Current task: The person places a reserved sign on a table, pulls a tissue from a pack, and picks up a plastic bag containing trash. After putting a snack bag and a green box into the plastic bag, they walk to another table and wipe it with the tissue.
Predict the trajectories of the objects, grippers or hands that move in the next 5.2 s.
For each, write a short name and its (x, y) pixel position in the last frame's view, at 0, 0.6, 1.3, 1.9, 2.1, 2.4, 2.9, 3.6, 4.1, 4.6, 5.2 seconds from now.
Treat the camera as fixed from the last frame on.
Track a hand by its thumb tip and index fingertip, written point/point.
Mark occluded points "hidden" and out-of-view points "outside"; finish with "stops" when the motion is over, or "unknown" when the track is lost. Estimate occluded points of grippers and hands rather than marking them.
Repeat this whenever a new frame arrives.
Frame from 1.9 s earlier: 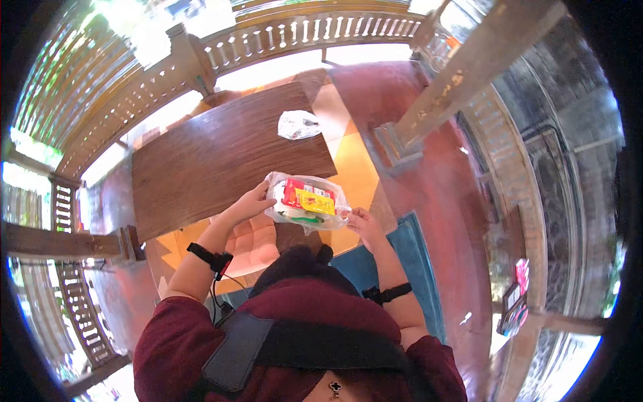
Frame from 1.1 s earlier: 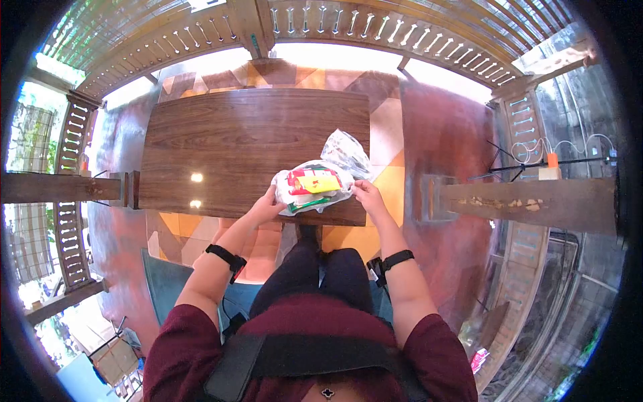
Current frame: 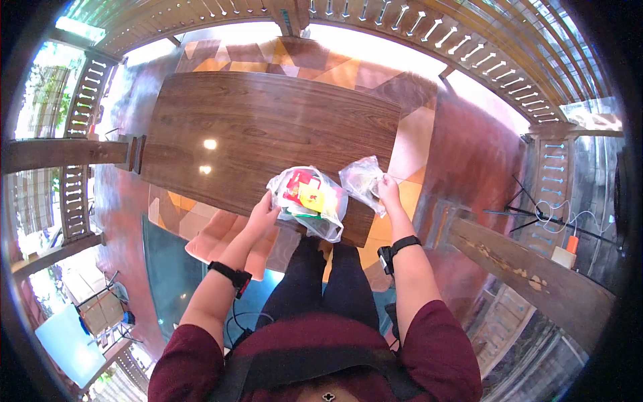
translucent plastic trash bag with handles: (309, 202) (297, 206) (302, 215) (317, 215) (307, 219) (318, 229) (348, 268) (386, 392) outside outside outside
small crumpled plastic bag: (363, 181) (344, 231) (320, 211) (297, 206) hidden hidden hidden (390, 379) outside outside hidden
left hand: (279, 208)/(271, 190) (279, 217)/(276, 189) (275, 227)/(275, 197) (279, 233)/(284, 204) (291, 253)/(306, 222) (285, 246)/(295, 207) (341, 309)/(379, 275) (404, 379)/(412, 371) outside outside outside
right hand: (379, 178)/(378, 176) (394, 212)/(382, 207) (348, 202)/(340, 197) (295, 227)/(301, 212) (287, 238)/(288, 225) (304, 248)/(308, 226) (376, 276)/(388, 262) outside outside outside outside

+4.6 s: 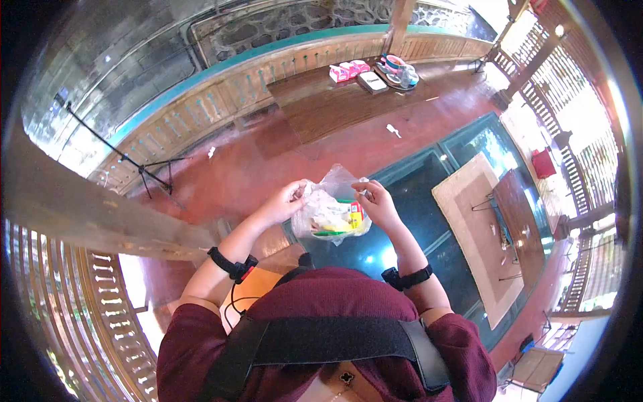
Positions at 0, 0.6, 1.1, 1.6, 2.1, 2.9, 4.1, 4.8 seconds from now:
translucent plastic trash bag with handles: (331, 211) (367, 141) (390, 110) (395, 71) (393, 50) (397, 49) (394, 47) (390, 43)
left hand: (305, 200)/(309, 186) (366, 129)/(368, 119) (408, 84)/(410, 82) (393, 61)/(392, 60) (393, 48)/(389, 40) (395, 31)/(396, 36) (385, 32)/(378, 27) (388, 20)/(390, 21)
right hand: (357, 195)/(354, 187) (373, 135)/(372, 123) (379, 128)/(376, 118) (403, 67)/(399, 64) (398, 40)/(397, 39) (397, 42)/(394, 42) (403, 45)/(396, 40) (384, 43)/(384, 44)

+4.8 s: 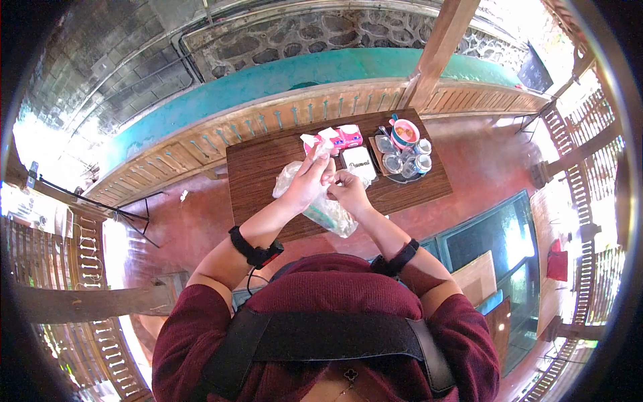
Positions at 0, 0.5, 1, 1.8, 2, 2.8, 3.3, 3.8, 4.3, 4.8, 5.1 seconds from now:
translucent plastic trash bag with handles: (321, 206) (323, 209) (337, 206) (329, 204) (338, 208) (338, 184) (331, 193) (327, 196) (345, 187) (341, 172) (332, 167)
left hand: (326, 152)/(337, 150) (332, 166)/(322, 146) (356, 198)/(345, 147) (348, 206)/(354, 176) (350, 196)/(354, 182) (335, 153)/(338, 156) (343, 164)/(349, 161) (336, 164)/(350, 157) (329, 154)/(334, 148) (311, 147)/(314, 144) (305, 147)/(306, 145)
right hand: (327, 184)/(327, 184) (332, 205)/(321, 199) (345, 191)/(335, 183) (350, 197)/(344, 190) (345, 187)/(344, 176) (361, 166)/(361, 162) (346, 176)/(353, 162) (347, 170)/(352, 152) (352, 161)/(351, 153) (372, 153)/(376, 149) (362, 158)/(361, 155)

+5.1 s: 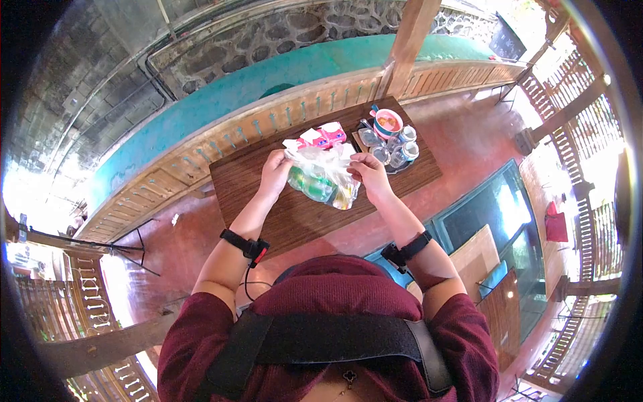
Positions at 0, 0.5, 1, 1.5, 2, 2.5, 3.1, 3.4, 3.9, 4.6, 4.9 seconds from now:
translucent plastic trash bag with handles: (323, 177) (303, 197) (322, 168) (322, 159) (313, 165) (313, 172) (309, 178) (301, 171) (301, 178) (300, 177) (281, 176)
left hand: (292, 160)/(293, 157) (304, 167)/(303, 166) (313, 165)/(310, 160) (306, 150)/(305, 143) (289, 157)/(290, 159) (285, 160)/(269, 158) (276, 172)/(281, 174) (279, 172)/(278, 177) (270, 174)/(271, 176) (275, 177)/(275, 177) (249, 183)/(253, 180)
right hand: (353, 163)/(352, 159) (309, 191)/(311, 184) (339, 178)/(335, 172) (340, 180)/(335, 178) (351, 176)/(345, 178) (349, 161)/(351, 163) (341, 186)/(337, 180) (331, 162)/(331, 158) (298, 186)/(301, 185) (321, 170)/(319, 163) (309, 164)/(308, 159)

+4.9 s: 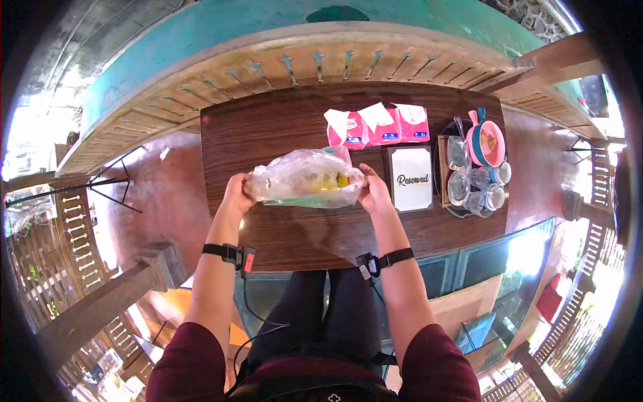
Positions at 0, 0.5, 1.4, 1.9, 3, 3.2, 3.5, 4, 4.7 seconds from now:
white tissue: hidden hidden hidden hidden (453, 299) (486, 367) outside outside outside
left hand: (249, 176)/(255, 172) (275, 167)/(274, 153) (246, 177)/(241, 172) (280, 187)/(274, 175) (429, 293)/(433, 283) (488, 358)/(483, 352) outside outside outside
right hand: (359, 175)/(360, 164) (337, 167)/(343, 161) (335, 143)/(340, 138) (346, 132)/(351, 121) (501, 325)/(494, 298) (496, 384)/(527, 347) outside outside outside

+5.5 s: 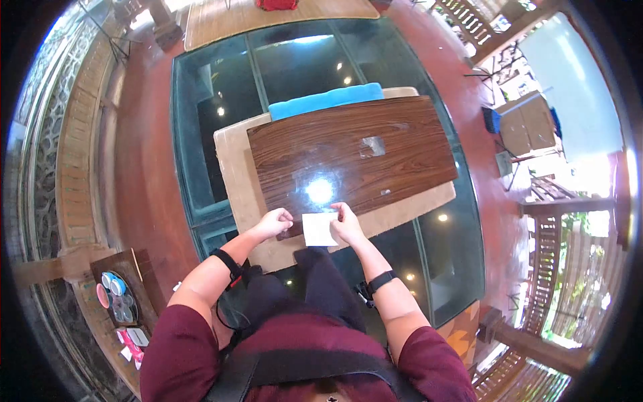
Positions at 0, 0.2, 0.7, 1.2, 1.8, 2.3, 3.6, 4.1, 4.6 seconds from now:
white tissue: (320, 229) (333, 202) (332, 193) (275, 202) (264, 188) (314, 197) (386, 183) (400, 160) (379, 172)
left hand: (291, 223)/(290, 220) (288, 215)/(284, 211) (272, 224)/(263, 215) (263, 224)/(264, 224) (256, 236)/(259, 236) (263, 229)/(265, 227) (347, 186)/(331, 178) (358, 202)/(336, 177) (352, 210)/(336, 181)
right hand: (334, 221)/(333, 207) (343, 196)/(341, 189) (323, 199)/(333, 185) (269, 212)/(266, 197) (258, 200)/(256, 184) (309, 203)/(312, 189) (380, 192)/(377, 180) (391, 162)/(400, 153) (376, 180)/(375, 167)

